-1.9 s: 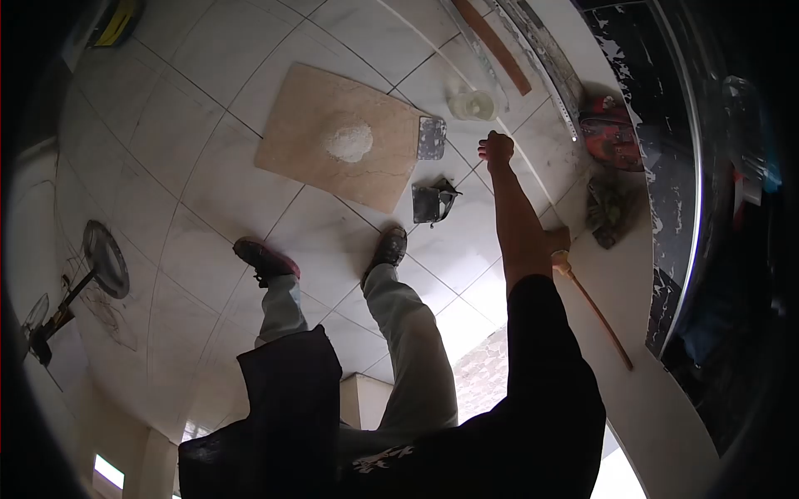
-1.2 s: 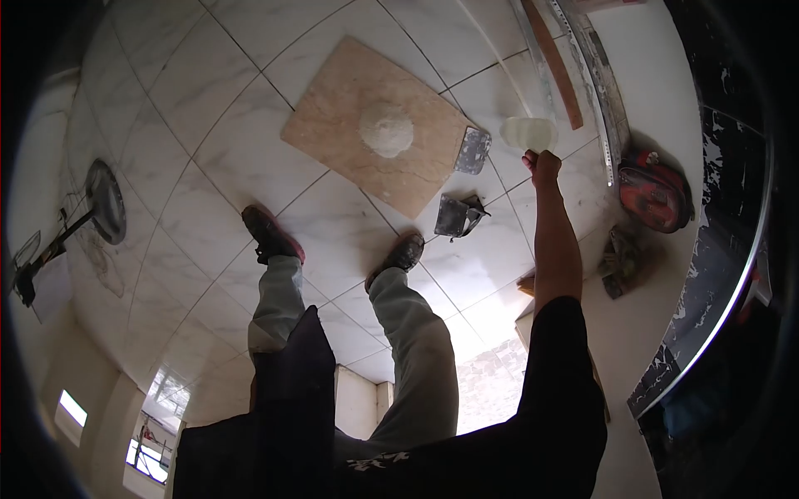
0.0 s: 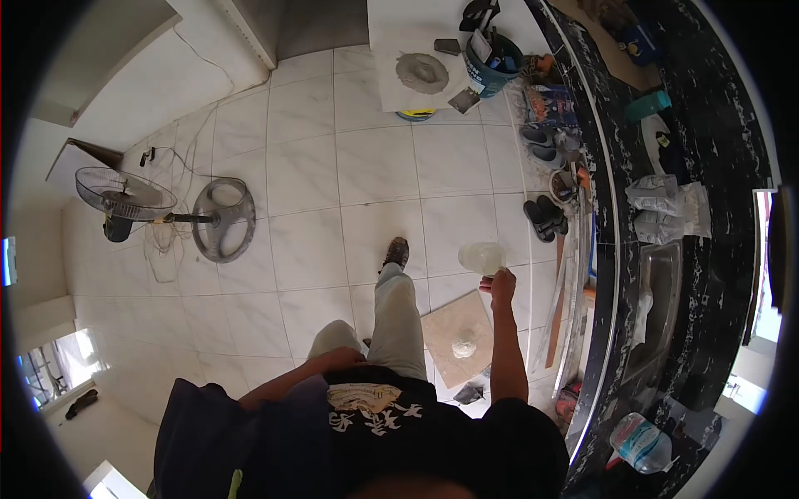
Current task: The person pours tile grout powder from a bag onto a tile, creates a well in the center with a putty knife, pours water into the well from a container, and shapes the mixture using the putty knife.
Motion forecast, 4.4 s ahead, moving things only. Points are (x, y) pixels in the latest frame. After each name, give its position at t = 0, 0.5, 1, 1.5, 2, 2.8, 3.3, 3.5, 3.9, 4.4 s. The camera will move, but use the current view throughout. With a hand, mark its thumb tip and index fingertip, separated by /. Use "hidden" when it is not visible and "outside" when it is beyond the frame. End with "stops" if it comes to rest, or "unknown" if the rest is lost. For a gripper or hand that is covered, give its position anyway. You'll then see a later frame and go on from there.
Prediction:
clear plastic water container: (482, 257) (433, 105) (394, 54) (385, 66) (384, 60) (398, 46) stops
left hand: (371, 365)/(365, 363) (341, 210)/(349, 209) (388, 89)/(387, 51) (387, 87)/(386, 64) (382, 78)/(386, 62) (390, 60)/(391, 44) stops
right hand: (500, 271)/(490, 270) (462, 118)/(452, 123) (414, 51)/(410, 61) (395, 62)/(393, 70) (409, 67)/(407, 73) (422, 149)/(417, 149) (423, 149)/(419, 149) stops

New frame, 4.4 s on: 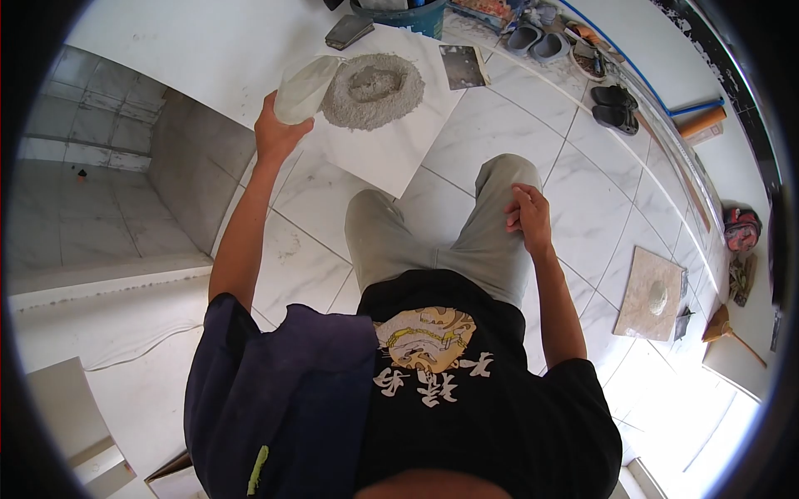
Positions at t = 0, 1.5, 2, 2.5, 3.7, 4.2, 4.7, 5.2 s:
clear plastic water container: (306, 90) (307, 84) (305, 83) (303, 83) (305, 85) (306, 85) (304, 85) (293, 70)
left hand: (310, 119)/(282, 92) (310, 113)/(284, 85) (307, 113)/(280, 86) (306, 113)/(278, 86) (306, 116)/(281, 88) (306, 115)/(282, 87) (304, 115)/(280, 88) (323, 99)/(285, 75)

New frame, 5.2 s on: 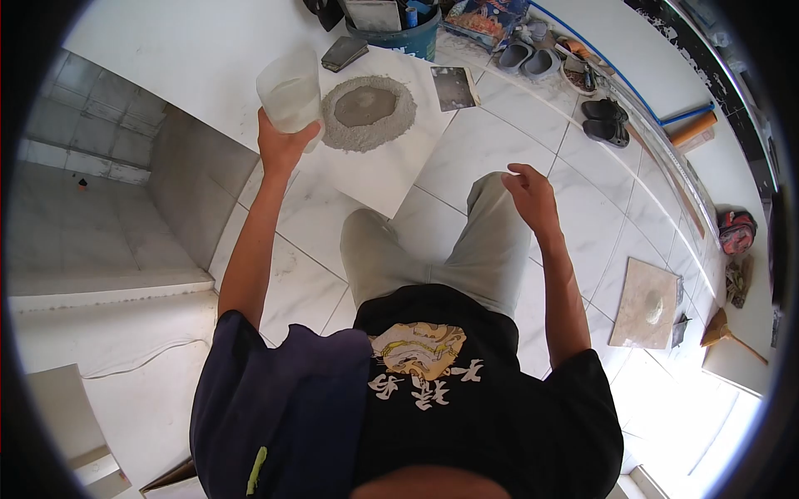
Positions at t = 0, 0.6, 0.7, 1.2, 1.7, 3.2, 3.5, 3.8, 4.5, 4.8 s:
clear plastic water container: (290, 94) (475, 176) (495, 189) (587, 240) (608, 240) (611, 234) stops
wide metal putty knife with wooden grip: (454, 87) (454, 87) (454, 87) (454, 87) (454, 87) (460, 73) (483, 74) (509, 118) (433, 44) (399, 37)
left hand: (319, 122)/(282, 98) (529, 217)/(525, 167) (538, 225)/(533, 173) (452, 244)/(455, 226) (343, 277)/(335, 255) (369, 227)/(333, 228) (368, 225)/(333, 227) (371, 221)/(343, 215) (376, 227)/(333, 220) (370, 225)/(333, 221)
right hand: (505, 176)/(512, 169) (574, 184)/(558, 182) (587, 201)/(571, 200) (612, 241)/(606, 239) (629, 234)/(622, 234) (468, 81)/(470, 87) (487, 78)/(477, 81) (513, 119)/(502, 128) (441, 42)/(440, 50) (403, 39)/(407, 40)

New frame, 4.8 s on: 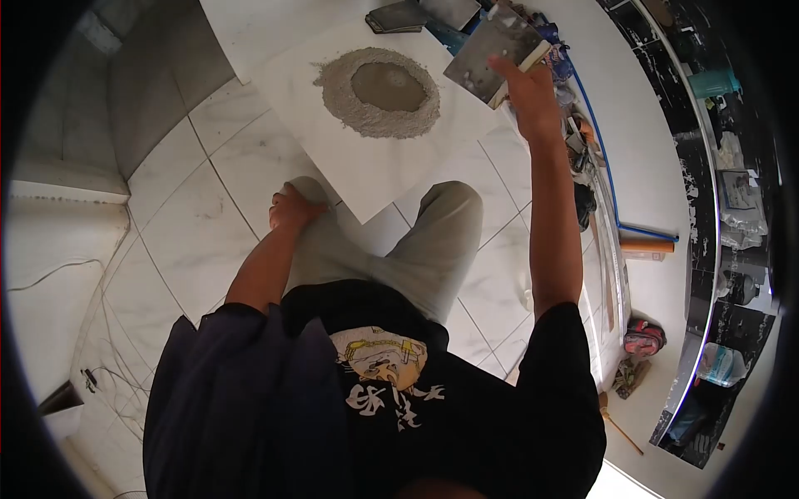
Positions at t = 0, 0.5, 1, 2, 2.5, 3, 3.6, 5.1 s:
wide metal putty knife with wooden grip: (494, 55) (483, 108) (454, 90) (450, 76) (448, 68) (439, 62) (417, 46) (450, 123)
right hand: (501, 61)/(499, 63) (487, 108)/(489, 109) (456, 86)/(462, 85) (462, 71)/(467, 65) (458, 60)/(461, 52) (448, 54)/(453, 43) (422, 38)/(423, 28) (457, 122)/(463, 125)

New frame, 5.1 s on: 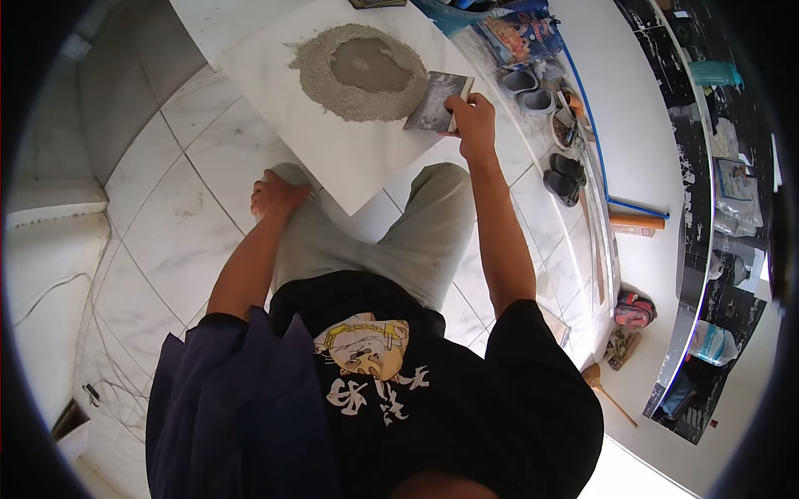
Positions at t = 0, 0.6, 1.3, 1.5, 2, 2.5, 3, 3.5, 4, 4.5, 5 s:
wide metal putty knife with wooden grip: (439, 102) (455, 91) (446, 69) (418, 131) (409, 119) (391, 139) (364, 120) (405, 131) (416, 109) (414, 129) (415, 98)
right hand: (448, 101)/(454, 104) (463, 88)/(470, 88) (467, 76)/(471, 69) (448, 138)/(441, 133) (436, 125)/(428, 121) (420, 152)/(411, 147) (393, 133)/(383, 127) (434, 138)/(428, 132) (446, 114)/(438, 109) (441, 136)/(433, 132) (444, 105)/(437, 99)

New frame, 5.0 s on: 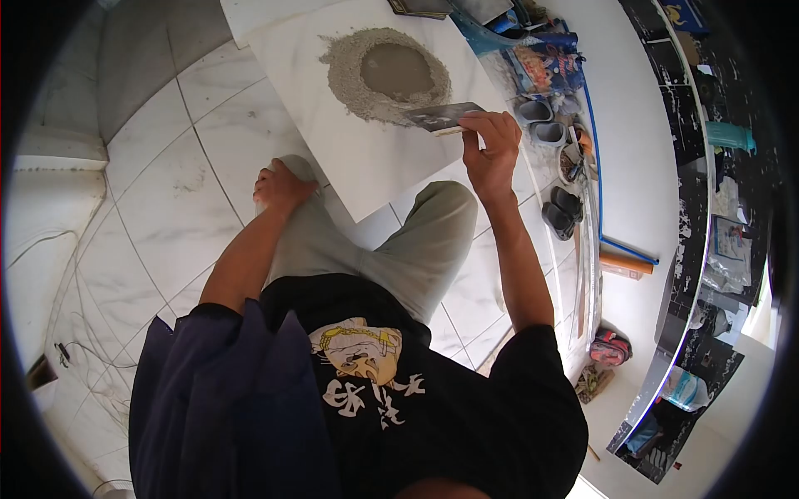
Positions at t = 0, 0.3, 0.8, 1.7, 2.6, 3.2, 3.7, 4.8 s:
wide metal putty knife with wooden grip: (443, 117) (495, 78) outside (349, 22) (334, 20) (308, 64) (328, 60) (342, 46)
right hand: (470, 129)/(465, 122) (516, 92)/(522, 84) outside (344, 6)/(335, 2) outside (306, 39)/(291, 43) (333, 34)/(317, 36) (348, 17)/(332, 17)

